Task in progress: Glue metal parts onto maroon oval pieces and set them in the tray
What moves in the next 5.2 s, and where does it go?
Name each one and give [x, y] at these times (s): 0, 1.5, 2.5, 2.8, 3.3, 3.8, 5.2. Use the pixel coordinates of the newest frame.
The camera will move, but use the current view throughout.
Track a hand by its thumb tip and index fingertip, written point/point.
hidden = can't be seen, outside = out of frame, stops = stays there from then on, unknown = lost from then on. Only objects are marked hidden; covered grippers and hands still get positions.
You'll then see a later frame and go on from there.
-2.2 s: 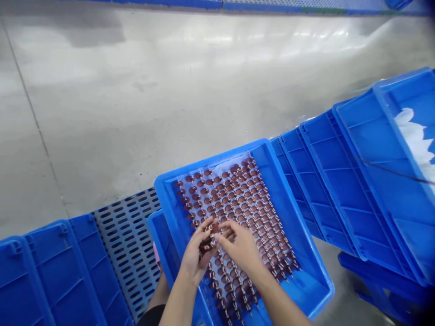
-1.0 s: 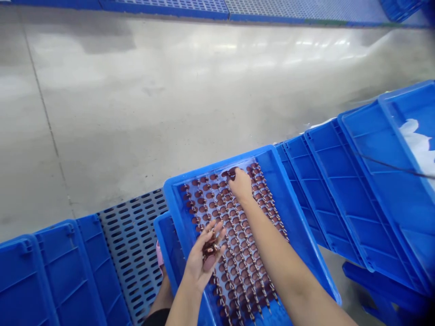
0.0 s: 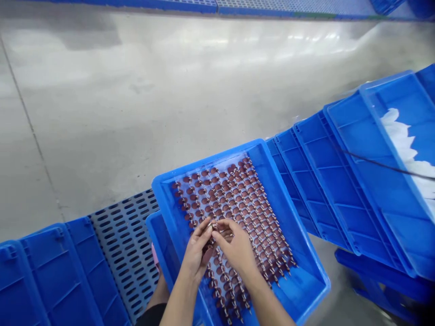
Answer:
maroon oval piece with metal part: [212, 230] [227, 166] [238, 170] stops
right hand: [216, 233]/[216, 223] [222, 166]/[229, 167] [237, 170]/[238, 166] [237, 169]/[238, 166] [235, 174]/[237, 170] stops

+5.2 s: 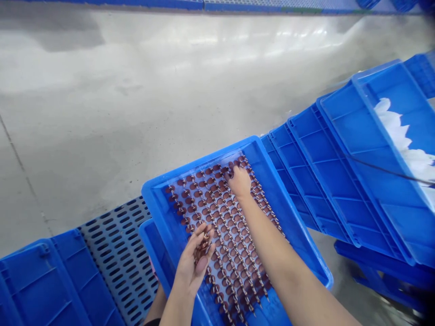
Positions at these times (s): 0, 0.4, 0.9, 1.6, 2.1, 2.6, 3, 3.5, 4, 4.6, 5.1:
maroon oval piece with metal part: hidden hidden hidden hidden hidden hidden hidden hidden [210, 234] [230, 196] [232, 162]
right hand: [228, 173]/[232, 168] [230, 176]/[233, 171] [236, 165]/[239, 162] [232, 168]/[232, 164] [232, 167]/[234, 163] [244, 161]/[248, 159] [239, 163]/[244, 163] [239, 161]/[243, 160] [215, 237]/[211, 227] [236, 197]/[235, 195] [230, 162]/[233, 162]

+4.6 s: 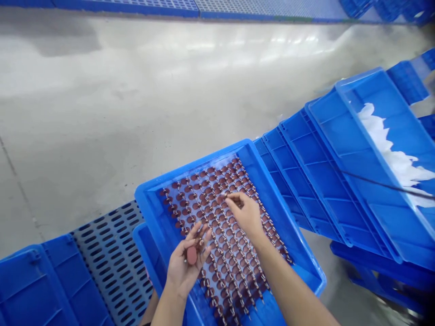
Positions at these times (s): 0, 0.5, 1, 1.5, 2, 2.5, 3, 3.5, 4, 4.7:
handful of maroon oval pieces with metal parts: [194, 252] [192, 249] [193, 249] [193, 250] [194, 253] [194, 250] [197, 240] stops
maroon oval piece with metal part: [222, 198] [226, 165] [224, 165] [222, 168] hidden hidden hidden hidden hidden hidden
maroon oval piece with metal part: hidden hidden hidden hidden [202, 241] [215, 215] [233, 163] [230, 162] [230, 164] hidden
right hand: [228, 199]/[227, 198] [223, 165]/[227, 164] [221, 167]/[225, 166] [227, 170]/[229, 170] [206, 245]/[206, 241] [224, 217]/[221, 211] [230, 161]/[233, 160] [228, 162]/[232, 161] [226, 179]/[225, 178] [209, 241]/[208, 237]

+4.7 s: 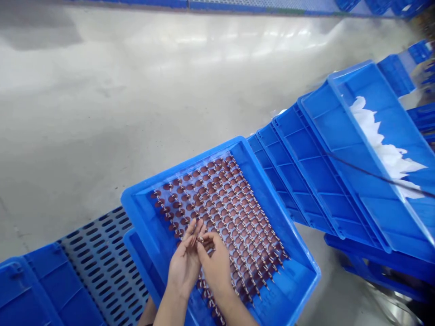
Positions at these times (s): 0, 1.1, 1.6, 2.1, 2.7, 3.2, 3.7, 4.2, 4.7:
maroon oval piece with metal part: [200, 240] [200, 237] [235, 166] [226, 161] [230, 159] [230, 159] [228, 159] [228, 159] hidden
right hand: [203, 244]/[202, 240] [199, 242]/[197, 237] [233, 165]/[235, 166] [221, 161]/[225, 162] [229, 156]/[232, 156] [230, 157]/[234, 156] [232, 162]/[237, 161] [233, 163]/[237, 164] [229, 158]/[233, 158]

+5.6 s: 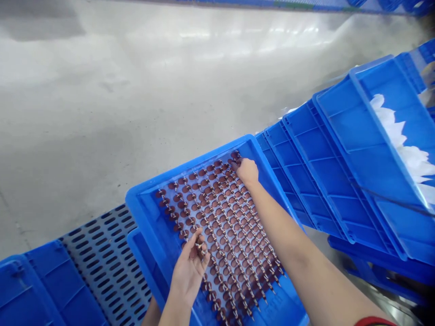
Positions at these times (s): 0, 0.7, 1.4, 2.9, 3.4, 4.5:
left hand: [197, 239]/[200, 230] [197, 241]/[199, 231] [197, 241]/[199, 231] [189, 237]/[198, 225] [187, 236]/[196, 224] [209, 308]/[202, 292]
right hand: [233, 164]/[238, 164] [234, 164]/[239, 163] [227, 167]/[233, 167] [234, 159]/[238, 159] [228, 161]/[233, 160] [237, 249]/[237, 250]

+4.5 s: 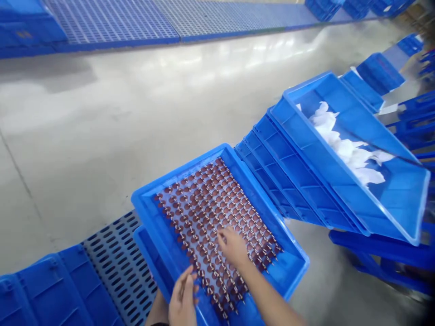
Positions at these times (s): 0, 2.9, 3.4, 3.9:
left hand: [192, 274]/[190, 267] [167, 278]/[165, 278] unknown
right hand: [219, 235]/[219, 236] [168, 197]/[174, 195] [176, 188]/[181, 187] [175, 188]/[181, 186]

